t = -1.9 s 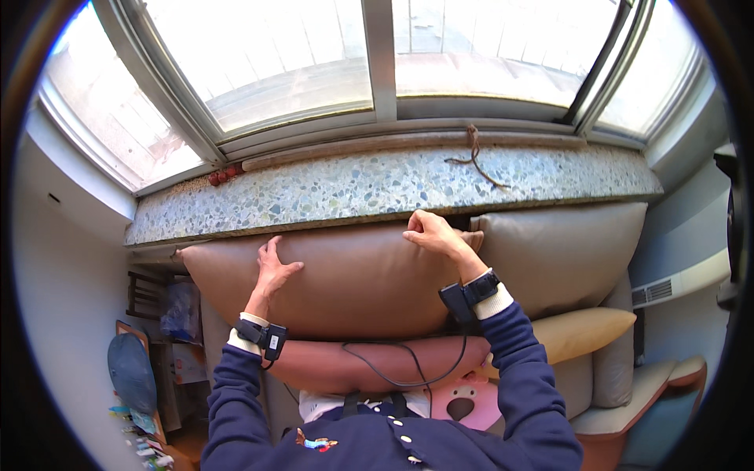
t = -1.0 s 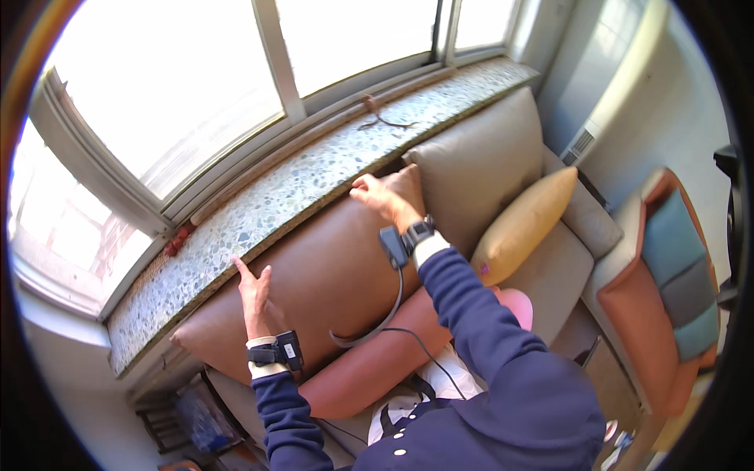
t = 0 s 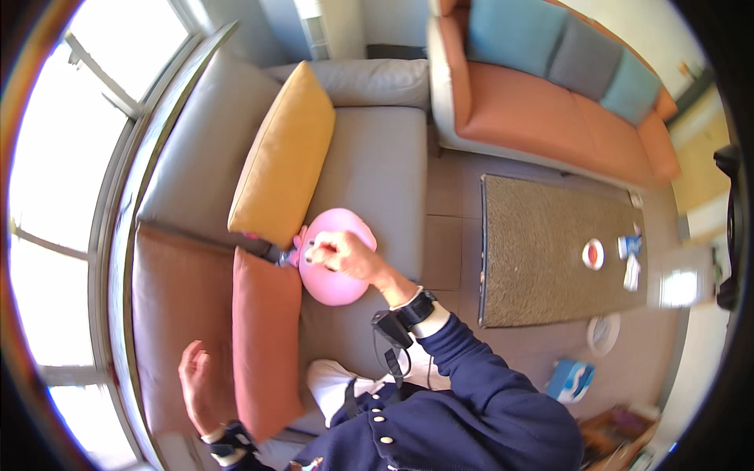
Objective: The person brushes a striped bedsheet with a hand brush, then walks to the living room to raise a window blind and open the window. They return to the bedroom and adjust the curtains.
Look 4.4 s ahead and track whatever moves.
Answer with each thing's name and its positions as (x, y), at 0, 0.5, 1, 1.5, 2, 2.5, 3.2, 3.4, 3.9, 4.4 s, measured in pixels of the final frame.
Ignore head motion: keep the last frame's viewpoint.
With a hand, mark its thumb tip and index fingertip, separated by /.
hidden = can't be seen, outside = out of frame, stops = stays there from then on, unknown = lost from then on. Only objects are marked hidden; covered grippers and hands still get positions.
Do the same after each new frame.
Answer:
long salmon-pink pillow: (266, 339) (266, 339) (318, 347) (321, 347) (269, 373) (251, 363) (252, 350) stops
left hand: (207, 357)/(201, 344) (188, 461)/(179, 447) (364, 428)/(375, 424) (354, 432)/(354, 423) (255, 455)/(259, 451) (233, 437)/(238, 433) (268, 424)/(272, 424) (274, 396)/(276, 393) (418, 290)/(417, 283) (549, 349)/(539, 344)
right hand: (310, 255)/(319, 261) (263, 300)/(274, 303) (325, 288)/(330, 280) (342, 274)/(338, 263) (249, 280)/(255, 278) (231, 289)/(234, 279) (337, 299)/(341, 301) (355, 291)/(354, 293) (466, 282)/(466, 292) (604, 389)/(587, 407)

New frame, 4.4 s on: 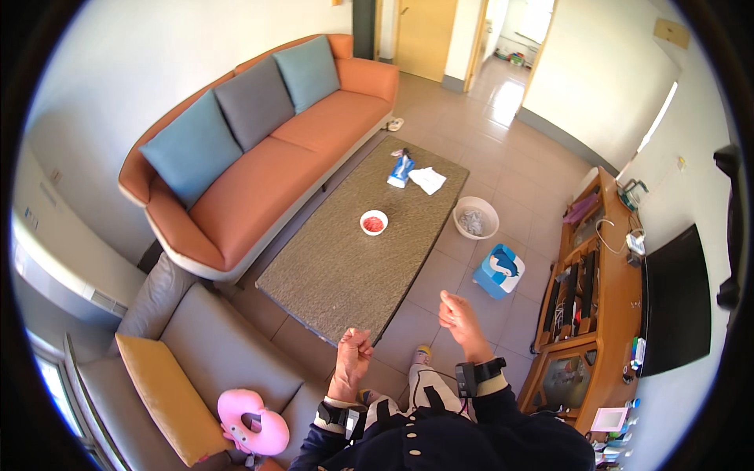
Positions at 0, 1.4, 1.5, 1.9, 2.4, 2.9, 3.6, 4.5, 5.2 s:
left hand: (367, 331)/(353, 340) (525, 188)/(520, 189) (533, 189)/(528, 190) (554, 191)/(553, 193) (555, 151)/(554, 152) (534, 110)/(533, 111) (488, 77)/(488, 78) (443, 41)/(443, 42) (417, 26)/(416, 27)
right hand: (446, 291)/(454, 313) (602, 220)/(600, 229) (604, 217)/(602, 225) (617, 197)/(617, 205) (596, 154)/(598, 160) (568, 113)/(570, 117) (517, 70)/(521, 75) (463, 37)/(466, 40) (430, 23)/(432, 25)

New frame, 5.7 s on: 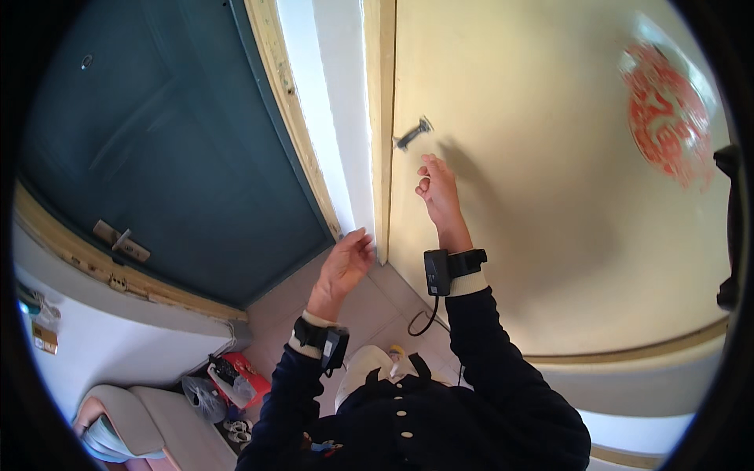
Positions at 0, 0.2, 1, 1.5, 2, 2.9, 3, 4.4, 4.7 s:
yellow door with red decal: (542, 177) (534, 160) (552, 135) (547, 157) (541, 171) hidden hidden hidden hidden
left hand: (360, 230)/(361, 234) (385, 165)/(397, 169) (421, 139)/(424, 140) (419, 138)/(421, 139) (436, 137)/(437, 138) (486, 101)/(487, 101) (487, 98)/(488, 98) (510, 41)/(511, 42) (513, 29)/(513, 30)
right hand: (433, 155)/(422, 164) (421, 131)/(413, 146) (453, 109)/(443, 114) (464, 117)/(456, 119) (458, 149)/(461, 149) (521, 118)/(523, 117) (523, 114)/(525, 113) (535, 46)/(534, 46) (532, 34)/(531, 33)

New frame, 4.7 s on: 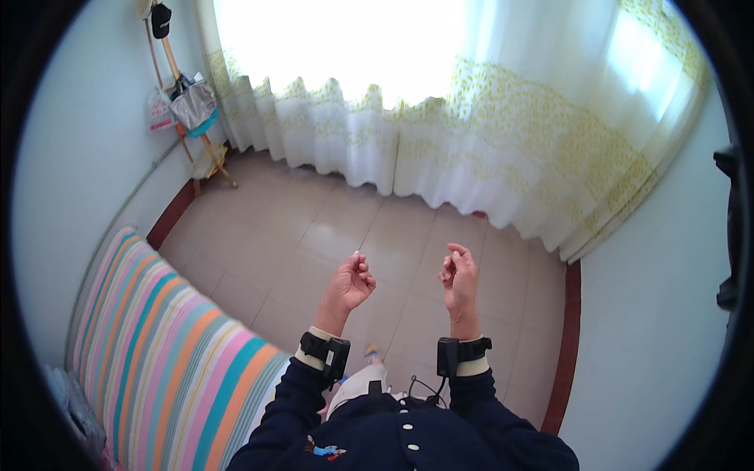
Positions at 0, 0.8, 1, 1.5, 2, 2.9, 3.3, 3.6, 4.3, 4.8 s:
white curtain panel with green leaf pattern: (312, 82) (312, 82) (312, 82) (303, 54) (268, 51) (247, 30) (246, 14) (236, 9) (224, 11) (238, 5)
left hand: (357, 249)/(361, 254) (348, 80)/(350, 84) (337, 74)/(339, 78) (311, 53)/(309, 58) (284, 53)/(285, 55) (241, 57)/(241, 59) (238, 45)/(224, 46) (233, 43)/(226, 42) (226, 44)/(220, 45) (259, 32)/(254, 26)
right hand: (457, 252)/(451, 247) (416, 35)/(422, 34) (395, 26)/(410, 20) (323, 23)/(338, 11) (277, 16)/(279, 7) (240, 33)/(242, 27) (240, 18)/(247, 6) (230, 16)/(237, 4) (224, 32)/(224, 22) (279, 41)/(284, 40)

